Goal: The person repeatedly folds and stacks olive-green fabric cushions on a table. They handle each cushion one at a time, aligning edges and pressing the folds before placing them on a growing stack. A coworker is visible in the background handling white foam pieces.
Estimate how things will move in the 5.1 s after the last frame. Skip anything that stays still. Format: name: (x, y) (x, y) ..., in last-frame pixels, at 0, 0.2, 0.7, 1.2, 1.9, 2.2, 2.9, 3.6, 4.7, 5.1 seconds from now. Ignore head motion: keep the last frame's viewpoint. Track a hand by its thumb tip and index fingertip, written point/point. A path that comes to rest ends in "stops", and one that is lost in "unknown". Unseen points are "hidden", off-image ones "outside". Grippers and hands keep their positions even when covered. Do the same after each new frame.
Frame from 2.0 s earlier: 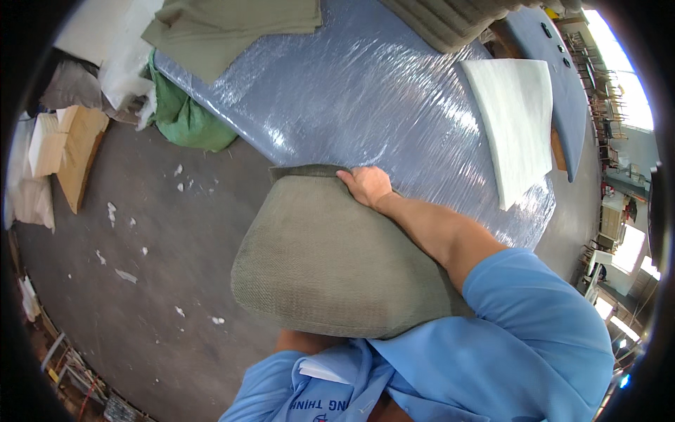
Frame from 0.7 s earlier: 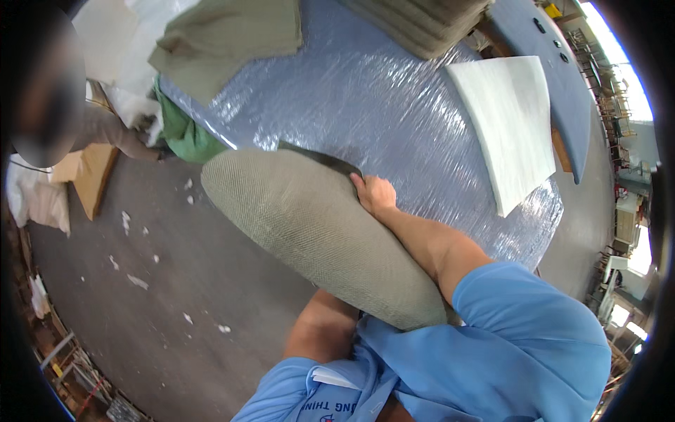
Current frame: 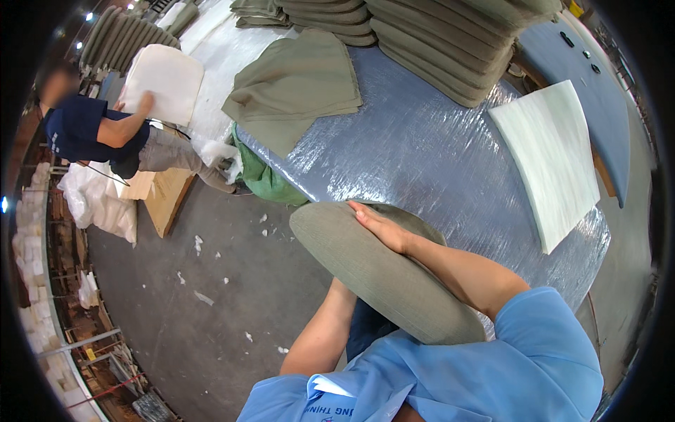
olive-green fabric cushion: (382, 272) (387, 272) (398, 223) (352, 199) (382, 152) (371, 145) (415, 261) (435, 231) (429, 191) (411, 167)
left hand: (339, 233)/(359, 230) (347, 223)/(371, 224) (322, 127)/(361, 130) (316, 62)/(347, 64) (367, 5)/(380, 16) (360, 5)/(364, 4) (405, 258)/(387, 148) (411, 227)/(418, 161) (432, 142)/(419, 95) (421, 63)/(405, 35)
right hand: (357, 213)/(351, 204) (360, 206)/(358, 203) (379, 125)/(358, 131) (373, 80)/(344, 72) (381, 152)/(407, 108) (371, 225)/(406, 157) (459, 275)/(463, 185) (480, 233)/(466, 170) (445, 193)/(451, 149) (422, 202)/(436, 160)

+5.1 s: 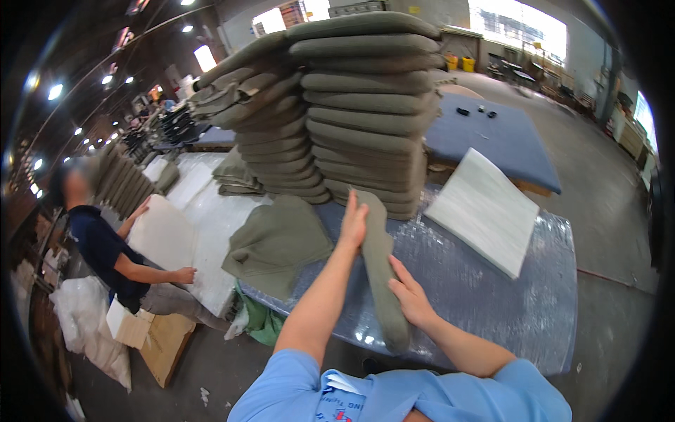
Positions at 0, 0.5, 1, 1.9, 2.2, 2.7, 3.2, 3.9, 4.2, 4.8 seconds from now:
olive-green fabric cushion: (380, 269) (389, 267) (389, 262) (397, 269) (402, 272) (396, 271) (397, 270) (421, 257) (423, 267) (401, 286)
left hand: (366, 205)/(353, 189) (377, 189)/(352, 177) (379, 189)/(358, 176) (388, 184)/(381, 192) (388, 183)/(383, 194) (389, 184)/(383, 197) (380, 189)/(375, 202) (374, 186)/(377, 196) (358, 238)/(357, 253) (392, 355)/(382, 352)
right hand: (392, 282)/(392, 257) (397, 207)/(401, 195) (377, 172)/(374, 186) (389, 154)/(395, 175) (388, 158)/(392, 180) (373, 161)/(390, 176) (363, 167)/(378, 176) (497, 266)/(484, 261) (501, 216)/(485, 224) (421, 174)/(415, 188)

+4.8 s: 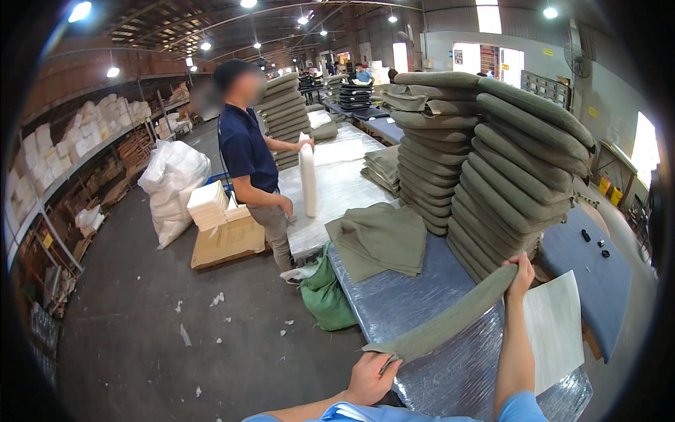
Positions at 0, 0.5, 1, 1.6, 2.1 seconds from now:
olive-green fabric cushion: (448, 322) (441, 318) (440, 303) (443, 303) (437, 301)
left hand: (400, 364)/(396, 356) (406, 379)/(421, 363) (409, 359)/(447, 333) (404, 351)/(443, 337) (412, 351)/(433, 338)
right hand: (521, 251)/(510, 260) (467, 290)/(473, 276) (471, 333)/(473, 318) (428, 371)/(442, 356) (419, 359)/(423, 369)

